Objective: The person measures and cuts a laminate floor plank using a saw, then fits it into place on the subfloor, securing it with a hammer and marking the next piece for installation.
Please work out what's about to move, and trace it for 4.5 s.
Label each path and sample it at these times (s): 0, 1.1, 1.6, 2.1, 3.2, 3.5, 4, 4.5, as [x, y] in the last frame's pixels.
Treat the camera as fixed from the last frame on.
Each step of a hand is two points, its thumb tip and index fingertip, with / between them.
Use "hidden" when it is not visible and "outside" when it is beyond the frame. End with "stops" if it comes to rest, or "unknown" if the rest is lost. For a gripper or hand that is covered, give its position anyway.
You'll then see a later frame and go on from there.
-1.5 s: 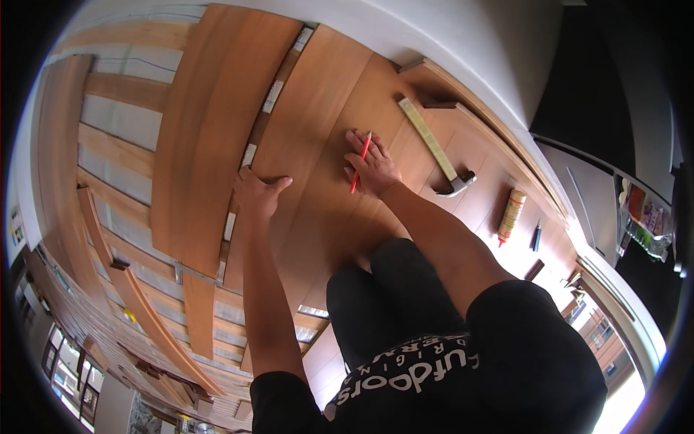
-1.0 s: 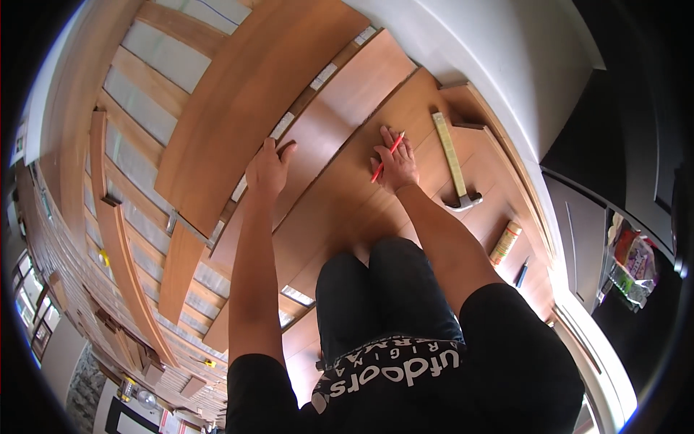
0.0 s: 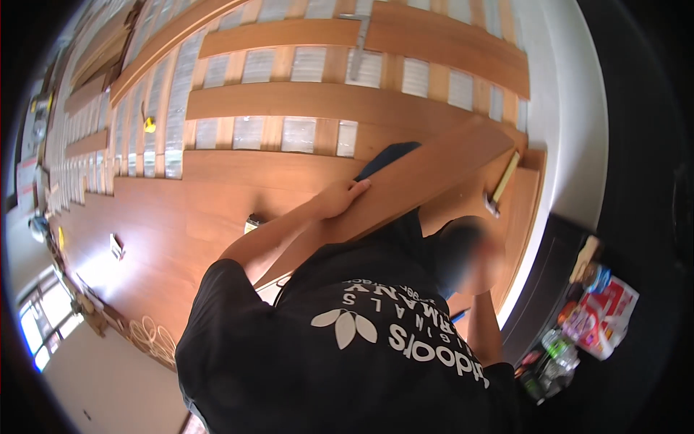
brown laminate floor plank: [385, 195] outside outside outside outside outside outside outside
red pencil: hidden outside [203, 428] outside outside outside outside hidden
left hand: [369, 183]/[363, 197] outside/[313, 431] outside outside outside outside outside outside
right hand: [475, 238]/[476, 240] outside [203, 429]/[203, 426] outside outside outside outside outside

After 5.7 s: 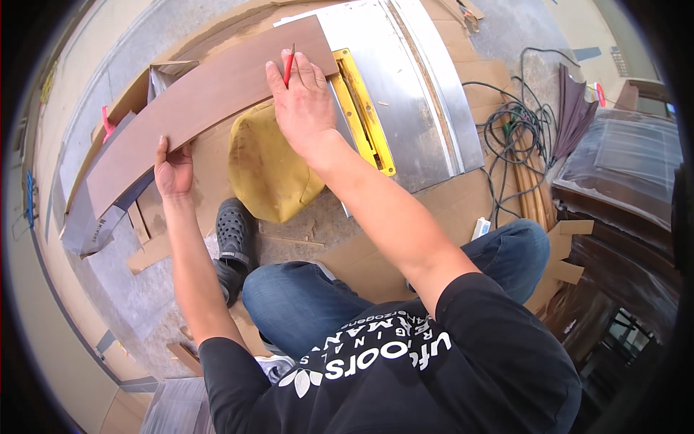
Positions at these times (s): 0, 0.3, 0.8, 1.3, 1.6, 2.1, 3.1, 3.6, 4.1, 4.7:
brown laminate floor plank: [204, 94] [209, 93] [209, 96] [209, 101] [205, 103] [211, 103] [212, 110] [215, 111] [210, 113] [218, 122]
red pencil: [288, 71] [287, 68] [289, 70] [291, 72] [292, 73] [294, 77] [295, 82] [296, 88] [299, 92] [301, 98]
left hand: [161, 140]/[164, 128] [163, 148]/[165, 136] [162, 154]/[165, 144] [163, 155]/[165, 144] [163, 156]/[165, 145] [164, 157]/[166, 146] [164, 164]/[166, 153] [165, 167]/[167, 156] [167, 170]/[169, 161] [168, 176]/[170, 166]

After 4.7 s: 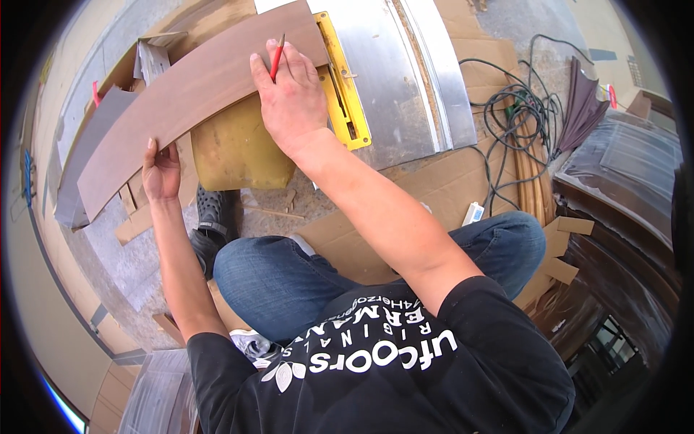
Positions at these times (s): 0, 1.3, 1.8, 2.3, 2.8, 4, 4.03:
brown laminate floor plank: [195, 89] [195, 103] [198, 106] [199, 113] [201, 118] [206, 130] [206, 131]
red pencil: [276, 62] [283, 80] [286, 88] [289, 97] [290, 106] [298, 122] [298, 122]
left hand: [149, 145]/[151, 135] [153, 158]/[155, 148] [155, 164]/[157, 153] [158, 169]/[160, 157] [161, 174]/[162, 162] [165, 183]/[168, 171] [165, 183]/[168, 172]
right hand: [268, 82]/[258, 57] [277, 105]/[264, 73] unknown

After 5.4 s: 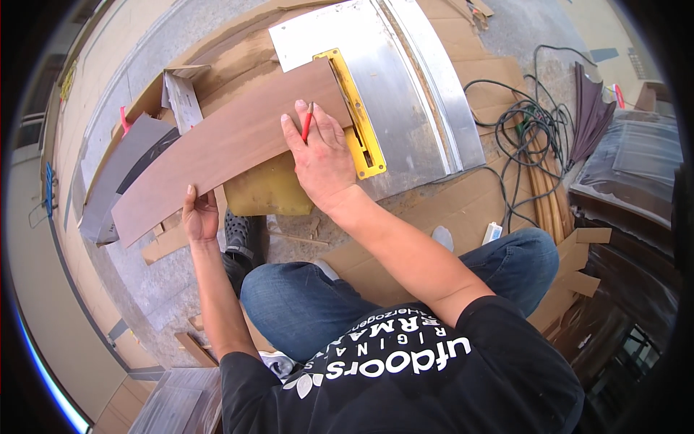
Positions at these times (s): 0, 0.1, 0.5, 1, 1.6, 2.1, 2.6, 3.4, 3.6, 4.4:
brown laminate floor plank: [228, 141] [228, 142] [230, 145] [232, 151] [225, 144] [219, 135] [221, 144] [225, 155] [226, 157] [230, 163]
red pencil: [306, 126] [306, 127] [310, 133] [312, 142] [305, 125] [303, 113] [308, 127] [314, 142] [314, 146] [318, 155]
left hand: [188, 190]/[190, 179] [189, 191]/[190, 179] [189, 196]/[192, 183] [191, 200]/[193, 188] [190, 194]/[191, 181] [188, 180]/[189, 169] [191, 187]/[191, 176] [193, 197]/[194, 187] [194, 201]/[196, 189] [195, 207]/[197, 194]
right hand: [302, 145]/[288, 118] [302, 146]/[289, 119] [302, 151]/[292, 124] [306, 158]/[294, 131] [298, 145]/[290, 119] [299, 134]/[286, 106] [303, 145]/[290, 117] [307, 157]/[296, 132] [310, 161]/[294, 134] [311, 169]/[299, 142]

